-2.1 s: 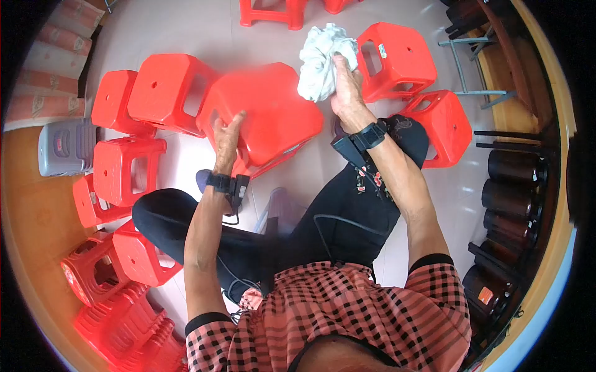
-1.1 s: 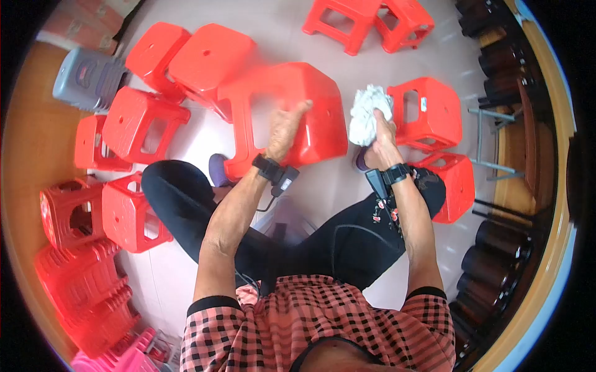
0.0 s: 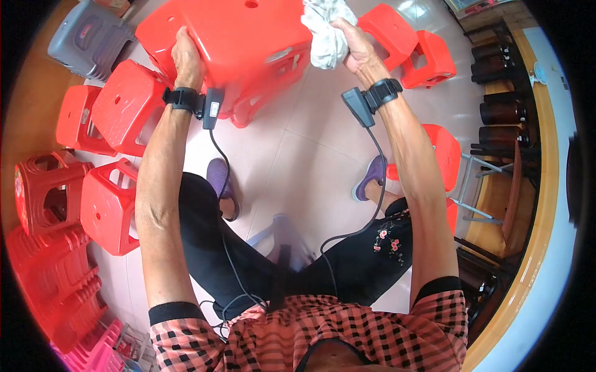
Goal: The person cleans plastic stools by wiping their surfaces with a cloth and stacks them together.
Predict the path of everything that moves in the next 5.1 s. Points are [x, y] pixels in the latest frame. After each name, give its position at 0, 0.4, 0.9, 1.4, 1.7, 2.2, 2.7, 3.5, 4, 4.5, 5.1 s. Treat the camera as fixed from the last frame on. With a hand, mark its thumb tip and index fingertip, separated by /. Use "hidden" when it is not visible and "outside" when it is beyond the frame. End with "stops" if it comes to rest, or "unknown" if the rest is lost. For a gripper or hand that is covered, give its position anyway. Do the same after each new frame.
white cloth: [326, 30] [300, 34] [292, 54] [367, 142] [445, 176] [437, 167] [430, 156] [327, 212] [364, 167] [338, 121] [305, 157]
red plastic stool: [244, 42] [235, 53] [233, 59] [242, 64] stops
red plastic stool: [438, 156] [438, 156] [438, 156] [438, 156] [438, 156] [437, 151] [433, 144] [338, 157] [327, 160] [330, 162] [343, 163]
left hand: [184, 27]/[198, 25] [186, 41]/[199, 40] [206, 61]/[202, 76] [242, 74]/[239, 79] [282, 104]/[280, 107] [303, 122]/[296, 117] [309, 128]/[301, 124] [305, 139]/[292, 143] [301, 156]/[300, 154] [298, 155]/[293, 156] [298, 170]/[302, 172]
right hand: [331, 23]/[322, 15] [302, 10]/[296, 11] [294, 45]/[294, 41] [373, 140]/[371, 136] [447, 176]/[443, 179] [443, 166]/[439, 160] [439, 154]/[430, 148] [331, 208]/[325, 203] [365, 178]/[374, 163] [336, 125]/[344, 111] [309, 170]/[310, 155]

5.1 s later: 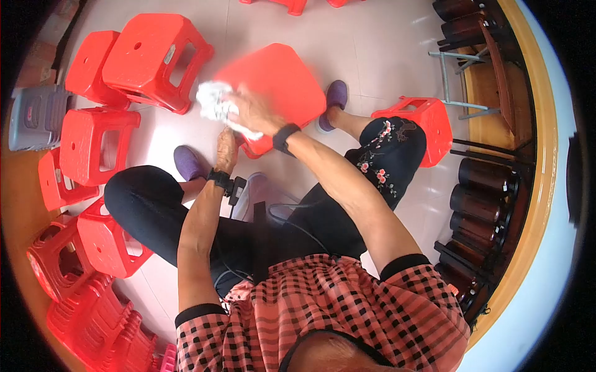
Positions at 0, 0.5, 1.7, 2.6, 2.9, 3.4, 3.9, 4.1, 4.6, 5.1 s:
white cloth: [222, 105] [305, 91] [268, 118] [323, 88] [322, 118] [261, 173] [235, 129] [213, 121] [198, 99] [202, 71]
red plastic stool: [270, 95] [261, 98] [273, 95] [270, 98] [272, 99] [259, 100] [246, 103] [248, 102] [249, 98] [249, 97]
left hand: [233, 123]/[241, 123] [224, 121]/[240, 124] [216, 105]/[214, 112] [242, 107]/[238, 106] [244, 106]/[240, 104] [234, 116]/[229, 129] [230, 134]/[228, 119] [208, 130]/[208, 123] [198, 103]/[200, 101] [200, 82]/[203, 82]
right hand: [232, 116]/[226, 101] [310, 104]/[315, 87] [289, 115]/[280, 110] [328, 83]/[335, 82] [326, 112]/[331, 114] [265, 152]/[258, 156] [255, 109]/[253, 107] [277, 92]/[276, 84] stops

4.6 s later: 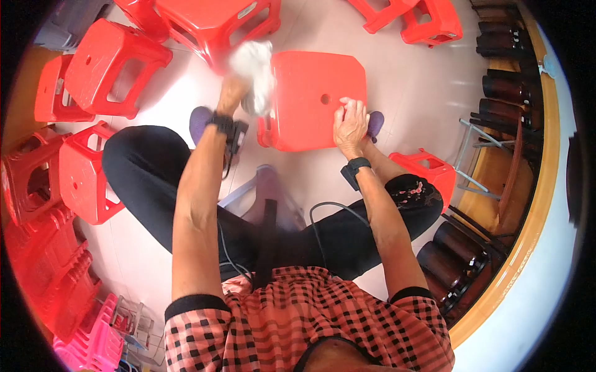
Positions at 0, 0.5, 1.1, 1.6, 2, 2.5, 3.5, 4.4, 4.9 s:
white cloth: [254, 73] [269, 44] [309, 34] [362, 67] [283, 39] [251, 117] [260, 149] [322, 94] [375, 129]
red plastic stool: [313, 100] [313, 99] [323, 99] [320, 96] [323, 103] [318, 103] [324, 102] [339, 103] [319, 95]
left hand: [254, 77]/[255, 75] [263, 55]/[264, 55] [309, 50]/[303, 47] [373, 75]/[378, 63] [280, 58]/[279, 42] [249, 123]/[242, 125] [263, 159]/[261, 156] [325, 112]/[326, 104] [294, 113]/[281, 113]
right hand: [341, 109]/[344, 101] [341, 109]/[343, 101] [344, 110]/[346, 102] [345, 109]/[348, 104] [344, 109]/[347, 104] [344, 111]/[347, 105] [345, 110]/[349, 105] [328, 121]/[338, 105] [375, 128]/[366, 129]

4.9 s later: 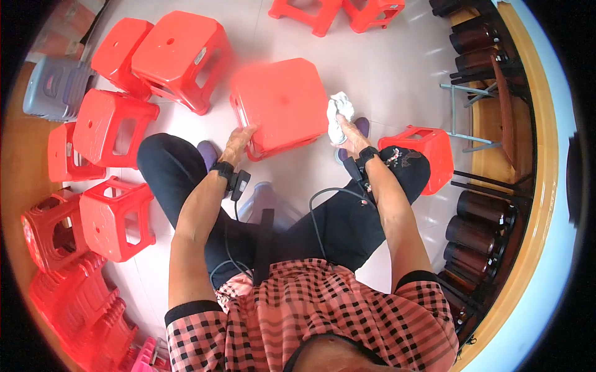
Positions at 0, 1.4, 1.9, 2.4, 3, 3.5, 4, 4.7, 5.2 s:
white cloth: [339, 116] outside outside [239, 69] [346, 105] [441, 162] [435, 152] [379, 103] [327, 113]
red plastic stool: [279, 105] [164, 24] [163, 31] [174, 46] [187, 53] stops
red plastic stool: [424, 154] [424, 154] [424, 154] [424, 154] [424, 154] [424, 154] [422, 152] [374, 109] [343, 117]
left hand: [258, 125]/[251, 130] [141, 49]/[143, 47] [132, 55]/[137, 60] [148, 53]/[142, 60] [233, 29]/[236, 33] [310, 51]/[304, 52] [330, 63]/[321, 62] [322, 52]/[316, 48] [305, 88]/[299, 83]
right hand: [336, 115]/[332, 120] outside outside [242, 69]/[241, 74] [351, 102]/[342, 97] [442, 157]/[445, 163] [433, 146]/[443, 154] [377, 102]/[392, 98] [322, 125]/[343, 111]

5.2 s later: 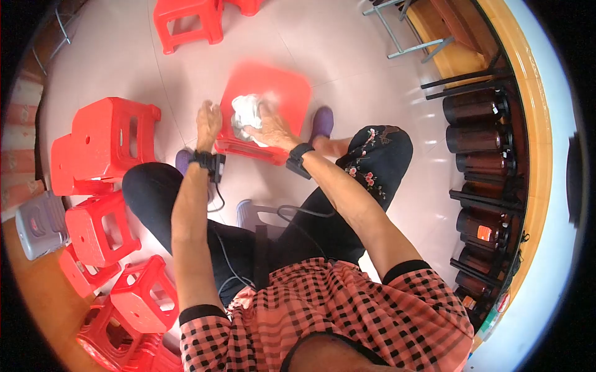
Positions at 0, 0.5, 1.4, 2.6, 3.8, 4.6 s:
white cloth: [247, 116] [295, 114] [233, 145] [297, 108] [283, 154] hidden
red plastic stool: [264, 110] [256, 115] [261, 110] [246, 118] [236, 132] [246, 128]
left hand: [216, 105]/[211, 103] [216, 126]/[212, 122] [194, 126]/[205, 127] [213, 122]/[202, 108] [209, 113]/[190, 103] [244, 131]/[232, 114]
right hand: [247, 130]/[262, 104] [296, 125]/[303, 109] [250, 157]/[242, 139] [299, 110]/[305, 110] [273, 151]/[276, 153] [280, 118]/[279, 116]

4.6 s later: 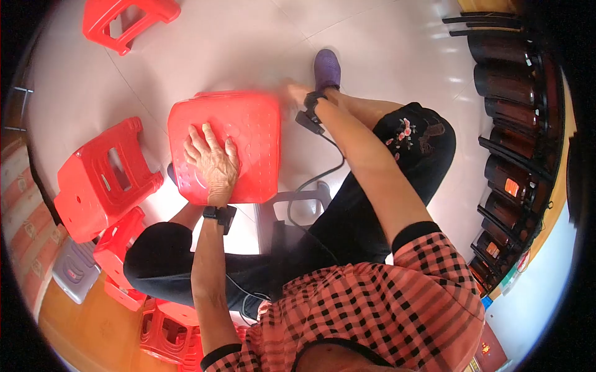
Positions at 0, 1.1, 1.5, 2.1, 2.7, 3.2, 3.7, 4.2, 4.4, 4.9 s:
white cloth: hidden [277, 121] [310, 101] [286, 99] [251, 97] [285, 136] [285, 67] [294, 168] [296, 163] [219, 85]
red plastic stool: [225, 147] [225, 156] [234, 157] [230, 137] [225, 162] [232, 159] [233, 156] [228, 154] [227, 151] [231, 163]
left hand: [229, 140]/[205, 123] [176, 168]/[167, 160] [241, 157]/[218, 140] [244, 157]/[219, 139] [242, 158]/[218, 140] [243, 158]/[217, 140] [243, 158]/[218, 140] [243, 157]/[219, 139] [244, 156]/[219, 139] [238, 160]/[214, 143]
right hand: [274, 94]/[273, 89] [271, 115]/[273, 112] [315, 109]/[317, 103] [263, 81]/[268, 85] [251, 122]/[248, 105] [282, 125]/[283, 113] [282, 87]/[287, 85] [290, 167]/[294, 167] [298, 151]/[297, 146] [207, 82]/[208, 71]

